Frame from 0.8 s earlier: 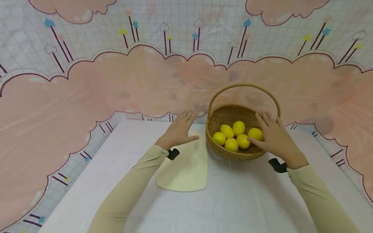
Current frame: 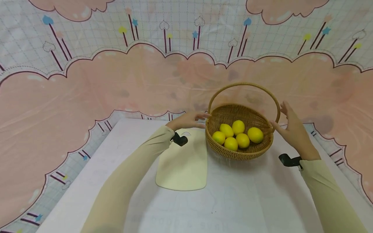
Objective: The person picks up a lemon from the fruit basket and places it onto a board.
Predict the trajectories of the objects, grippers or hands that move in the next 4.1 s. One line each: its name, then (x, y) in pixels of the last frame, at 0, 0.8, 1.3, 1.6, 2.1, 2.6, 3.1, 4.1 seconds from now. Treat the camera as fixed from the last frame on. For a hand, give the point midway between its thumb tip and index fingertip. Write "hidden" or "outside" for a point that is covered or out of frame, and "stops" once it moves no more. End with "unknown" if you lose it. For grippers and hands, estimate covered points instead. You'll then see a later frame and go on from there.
left hand: (205, 122) (234, 121) (241, 123) (246, 125) (250, 129) (254, 135) (253, 135) (253, 139)
right hand: (272, 110) (268, 116) (269, 119) (269, 119) (270, 120) (271, 122) stops

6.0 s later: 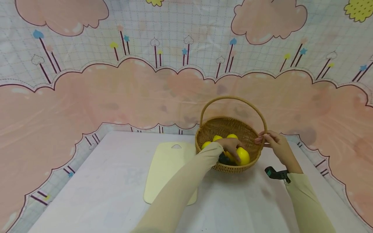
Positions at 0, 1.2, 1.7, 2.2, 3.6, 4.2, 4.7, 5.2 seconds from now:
yellow lemon: (242, 156) (241, 157) (241, 157) (242, 154) (209, 136) (186, 131) (172, 137) (171, 140)
left hand: (239, 156) (239, 158) (238, 160) (239, 155) (206, 135) (183, 131) (169, 136) (168, 139)

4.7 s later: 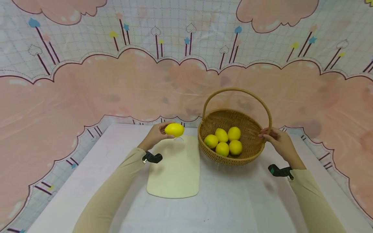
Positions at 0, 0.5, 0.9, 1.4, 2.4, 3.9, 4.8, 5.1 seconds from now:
yellow lemon: (174, 130) (173, 134) (175, 138) (175, 139) (182, 138) (185, 139) stops
left hand: (171, 129) (169, 133) (171, 137) (172, 139) (179, 139) (183, 140) stops

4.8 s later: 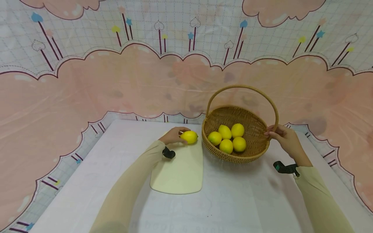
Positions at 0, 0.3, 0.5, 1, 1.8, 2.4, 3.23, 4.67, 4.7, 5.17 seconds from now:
left hand: (186, 137) (186, 137) (185, 136) (184, 125) (213, 122) (223, 126) (220, 132) unknown

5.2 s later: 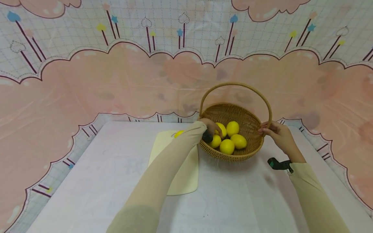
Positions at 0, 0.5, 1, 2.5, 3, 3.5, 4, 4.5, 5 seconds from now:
yellow lemon: hidden (216, 141) (216, 142) (216, 141) (217, 141) (223, 140) (226, 140) (227, 132) (225, 129)

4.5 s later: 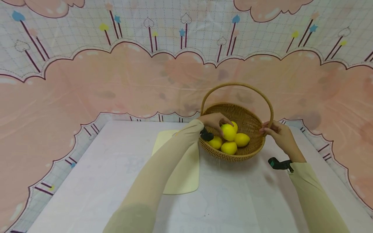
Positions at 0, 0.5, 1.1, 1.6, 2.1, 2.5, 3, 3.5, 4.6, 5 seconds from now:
yellow lemon: (228, 132) (226, 129) (219, 126) (201, 122) (183, 120) (175, 122) (168, 125) (164, 132) (164, 137) (165, 137)
left hand: (225, 131) (223, 127) (215, 125) (197, 122) (178, 120) (169, 122) (163, 125) (158, 131) (159, 138) (160, 137)

